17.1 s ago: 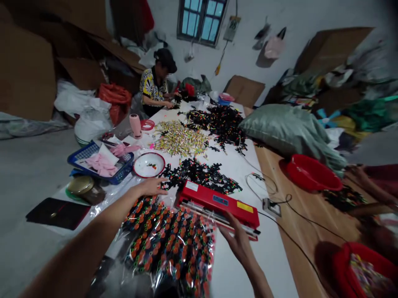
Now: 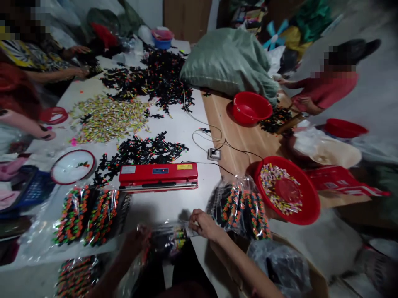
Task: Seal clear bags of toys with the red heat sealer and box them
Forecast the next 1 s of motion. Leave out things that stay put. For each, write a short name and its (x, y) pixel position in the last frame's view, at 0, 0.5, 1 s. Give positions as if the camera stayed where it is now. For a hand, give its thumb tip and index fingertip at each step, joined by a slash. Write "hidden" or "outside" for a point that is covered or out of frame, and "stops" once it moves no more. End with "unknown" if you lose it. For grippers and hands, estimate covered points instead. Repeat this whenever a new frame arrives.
clear bag of black toys: (165, 243) (160, 221) (158, 211)
right hand: (191, 225)/(190, 226) (182, 190)/(184, 196) (181, 191)/(184, 190)

